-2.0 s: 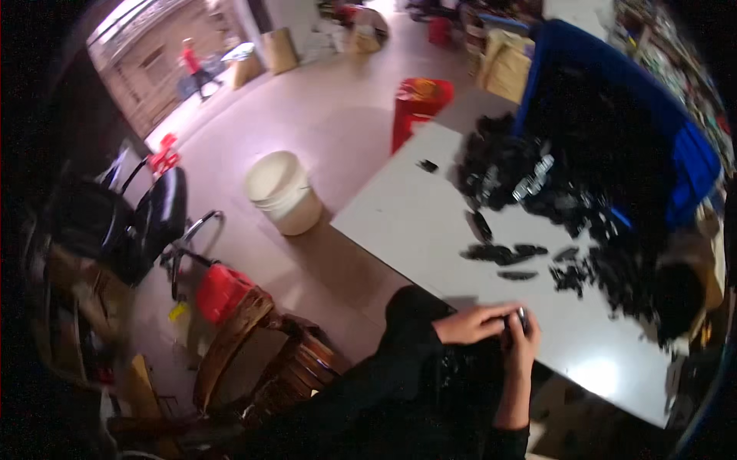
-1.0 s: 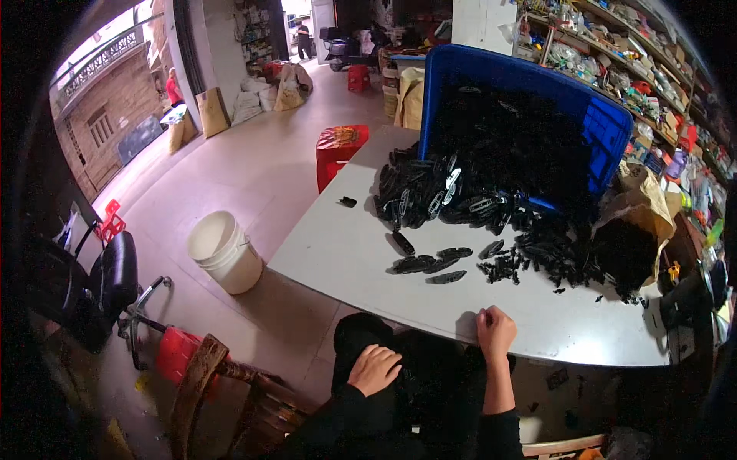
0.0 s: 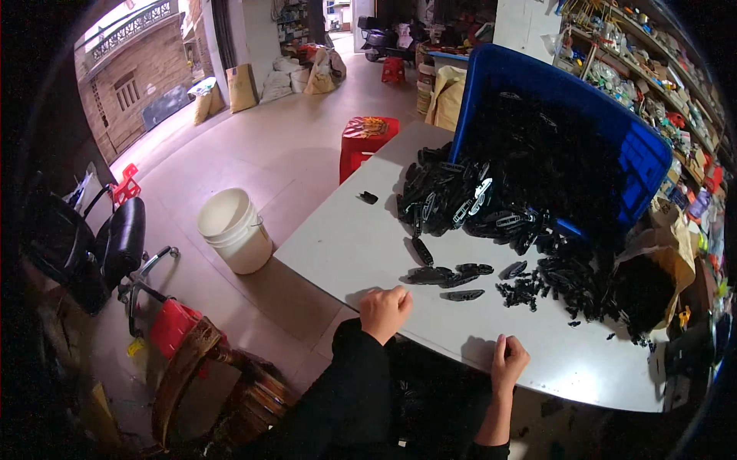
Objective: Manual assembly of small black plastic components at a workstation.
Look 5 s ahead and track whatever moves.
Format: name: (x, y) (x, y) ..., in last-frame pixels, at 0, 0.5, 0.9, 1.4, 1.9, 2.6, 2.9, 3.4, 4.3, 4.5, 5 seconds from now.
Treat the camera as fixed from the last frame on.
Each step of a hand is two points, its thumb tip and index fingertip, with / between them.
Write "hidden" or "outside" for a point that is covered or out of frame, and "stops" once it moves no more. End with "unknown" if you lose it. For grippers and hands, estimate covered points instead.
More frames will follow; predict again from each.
black oval plastic part: (424, 279) (424, 279) (424, 279) (424, 279) (431, 280) (429, 302) (446, 322) (458, 338) (525, 302) (526, 310) (476, 361)
black oval plastic part: (463, 296) (463, 296) (463, 296) (463, 296) (463, 296) (463, 296) (463, 296) (463, 296) (474, 310) (460, 319) (444, 329)
small black plastic clip: hidden hidden hidden hidden (521, 306) (495, 334) (451, 349) hidden hidden hidden hidden
left hand: (410, 293)/(395, 304) (403, 290)/(391, 301) (404, 295)/(390, 305) (407, 295)/(393, 305) (423, 295)/(427, 279) (424, 310)/(424, 298) (432, 322)/(446, 320) (452, 348)/(456, 325) (474, 315)/(469, 303) (466, 322)/(457, 312) (435, 331)/(447, 318)
right hand: (505, 335)/(504, 351) (499, 334)/(503, 349) (521, 317)/(524, 313) (559, 288)/(555, 292) (519, 309)/(521, 302) (496, 337)/(498, 338) (453, 353)/(455, 352) (458, 344)/(459, 348) (518, 300)/(526, 297) (520, 306)/(529, 308) (459, 355)/(462, 356)

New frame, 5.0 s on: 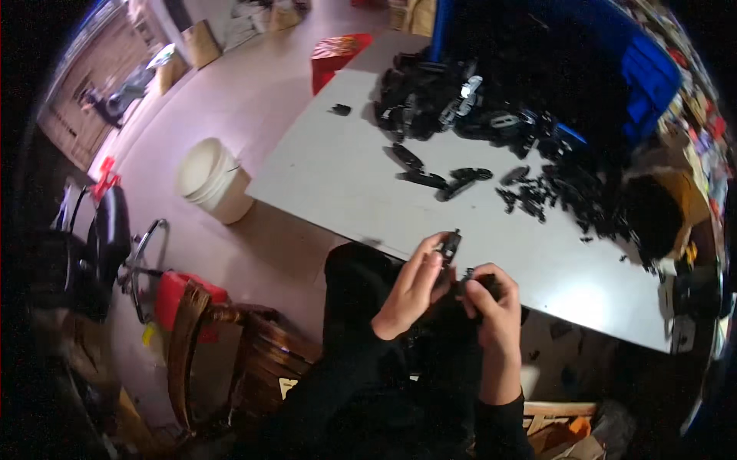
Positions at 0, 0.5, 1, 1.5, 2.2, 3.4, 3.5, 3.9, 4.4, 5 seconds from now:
black oval plastic part: (448, 250) (461, 256) (469, 270) (477, 281) hidden hidden hidden hidden hidden hidden
black oval plastic part: (456, 187) (456, 187) (456, 187) (456, 187) (461, 200) (481, 269) (480, 268) (476, 275) hidden hidden
black oval plastic part: (424, 179) (424, 179) (424, 179) (424, 179) (419, 176) (430, 188) (430, 188) (430, 188) (430, 188) (444, 211)
left hand: (437, 252)/(450, 236) (451, 267)/(457, 235) (469, 290)/(469, 249) (473, 296)/(480, 256) (457, 208)/(458, 191) (479, 287)/(480, 247) (478, 290)/(477, 246) (468, 290)/(475, 253) (434, 247)/(440, 225) (438, 219)/(438, 192)
right hand: (468, 281)/(471, 281) (465, 293)/(467, 286) (471, 285)/(477, 285) (472, 284)/(477, 283) (509, 221)/(514, 218) (478, 284)/(479, 286) (475, 285)/(477, 287) (474, 283)/(477, 286) (495, 278)/(490, 275) (540, 225)/(542, 222)

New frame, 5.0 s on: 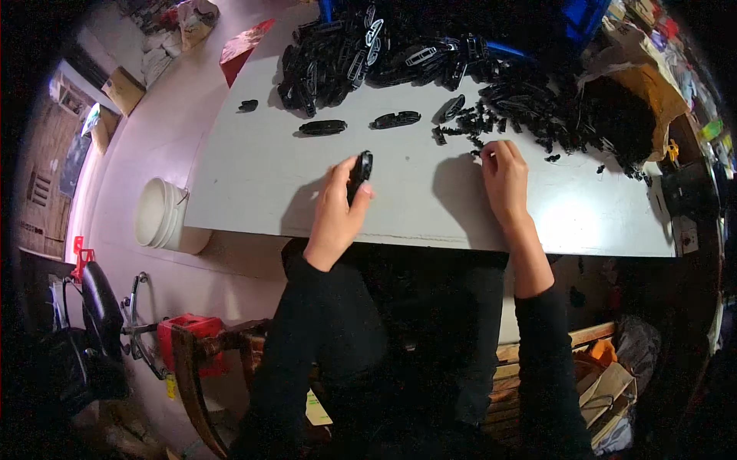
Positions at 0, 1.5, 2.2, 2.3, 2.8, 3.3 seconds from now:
black oval plastic part: (360, 175) (446, 141) (457, 202) stops
black oval plastic part: (395, 120) (404, 124) (421, 176) (420, 180) (425, 183) (428, 194)
small black plastic clip: hidden (435, 141) (426, 187) (424, 191) hidden hidden
left hand: (365, 183)/(355, 155) (401, 126)/(396, 110) (413, 182)/(412, 159) (421, 192)/(415, 157) (430, 203)/(422, 162) (418, 210)/(420, 172)
right hand: (487, 152)/(489, 148) (448, 141)/(441, 130) (426, 195)/(427, 198) (425, 198)/(428, 199) (433, 197)/(436, 204) (432, 194)/(434, 201)

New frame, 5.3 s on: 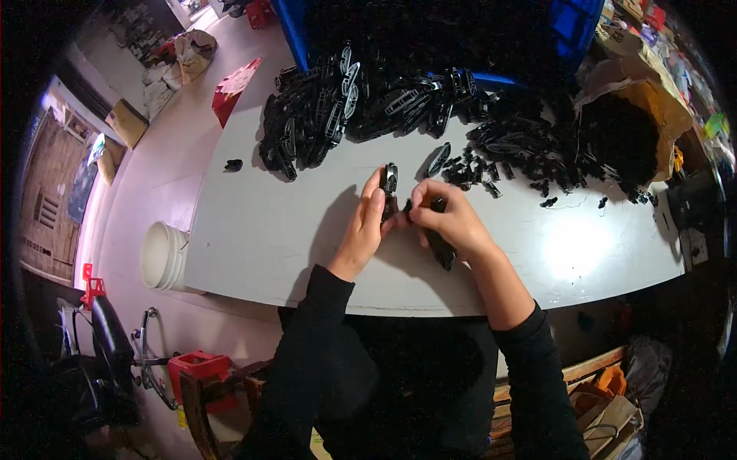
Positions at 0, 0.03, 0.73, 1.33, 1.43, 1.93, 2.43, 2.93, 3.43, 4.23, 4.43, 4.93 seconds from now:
black oval plastic part: (389, 187) (388, 188) (401, 195) (401, 194) (401, 195) (408, 204) hidden hidden hidden hidden hidden hidden
pile of black oval plastic parts: (403, 107) (403, 107) (403, 107) (403, 107) (403, 107) (403, 107) (403, 107) (422, 108) (404, 119) (420, 139) (411, 152) (379, 213)
left hand: (382, 188)/(389, 169) (381, 190)/(386, 169) (405, 211)/(397, 178) (404, 207)/(401, 175) (404, 209)/(401, 177) (403, 222)/(405, 182) (385, 261)/(379, 216) (419, 157)/(404, 116) (425, 171)/(406, 115) (443, 194)/(430, 136) (431, 213)/(417, 155) (400, 271)/(373, 213)
right hand: (412, 211)/(414, 209) (409, 217)/(409, 213) (413, 200)/(416, 196) (408, 205)/(411, 212) (407, 207)/(412, 214) (405, 209)/(412, 211) (390, 362)/(388, 330) (461, 112)/(472, 95) (403, 102)/(420, 88) (430, 111)/(444, 101) (414, 129)/(428, 115) (370, 183)/(383, 157)

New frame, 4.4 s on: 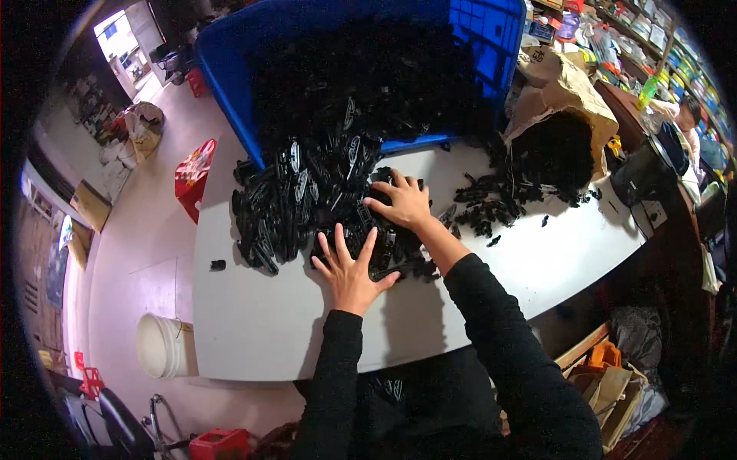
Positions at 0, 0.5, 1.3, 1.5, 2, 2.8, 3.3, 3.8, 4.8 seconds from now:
pile of black oval plastic parts: (368, 224) (354, 284) (349, 289) stops
black oval plastic part: hidden hidden (381, 336) (376, 340) (361, 340) (403, 354) (410, 379) (399, 379) (400, 382)
small black plastic clip: hidden hidden (436, 292) (463, 292) (440, 318) hidden hidden hidden hidden
left hand: (397, 274)/(375, 231) (383, 327)/(351, 288) (381, 348)/(377, 331) (378, 350)/(372, 337) (372, 339)/(363, 329) (405, 375)/(392, 339) (412, 397)/(404, 365) (403, 399)/(389, 365) (405, 402)/(387, 369)
right hand: (367, 204)/(377, 184) (341, 261)/(347, 234) (453, 297)/(440, 293) (467, 299)/(460, 292) (440, 312)/(442, 316) (410, 377)/(412, 370) (409, 388)/(416, 381) (401, 388)/(411, 386) (404, 398)/(411, 396)

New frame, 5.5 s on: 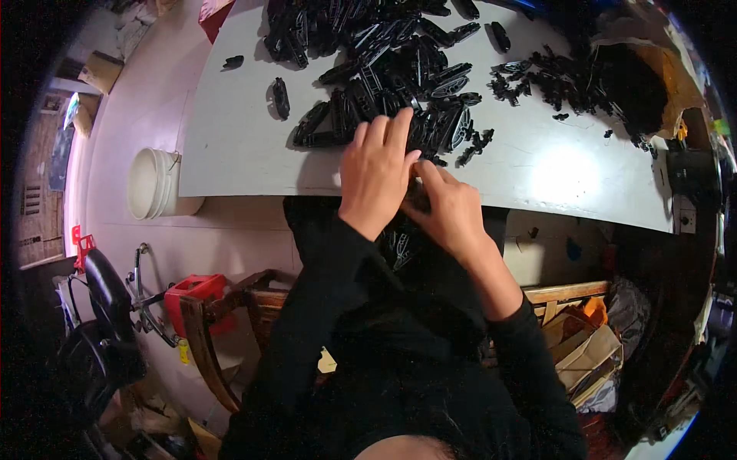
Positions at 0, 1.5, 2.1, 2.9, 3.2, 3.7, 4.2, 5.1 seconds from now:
black oval plastic part: (418, 198) (459, 232) hidden hidden hidden hidden hidden hidden
black oval plastic part: (321, 139) (321, 139) (333, 150) (391, 193) (408, 226) hidden hidden hidden
black oval plastic part: hidden hidden (324, 119) (324, 119) (324, 119) (324, 122) (369, 184) (404, 208)
small black plastic clip: hidden hidden hidden (435, 162) (435, 162) (437, 172) (419, 220) hidden
left hand: (412, 149)/(407, 112) (421, 243)/(423, 189) (329, 162)/(322, 142) (392, 214)/(384, 171) (393, 240)/(403, 199) (329, 130)/(315, 113) (370, 193)/(372, 172) (404, 227)/(398, 178)
right hand: (415, 201)/(420, 173) (426, 225)/(430, 226) (478, 164)/(475, 151) (397, 203)/(401, 205) (398, 238)/(405, 229) (441, 178)/(444, 170) (426, 221)/(427, 218) (414, 214)/(427, 196)

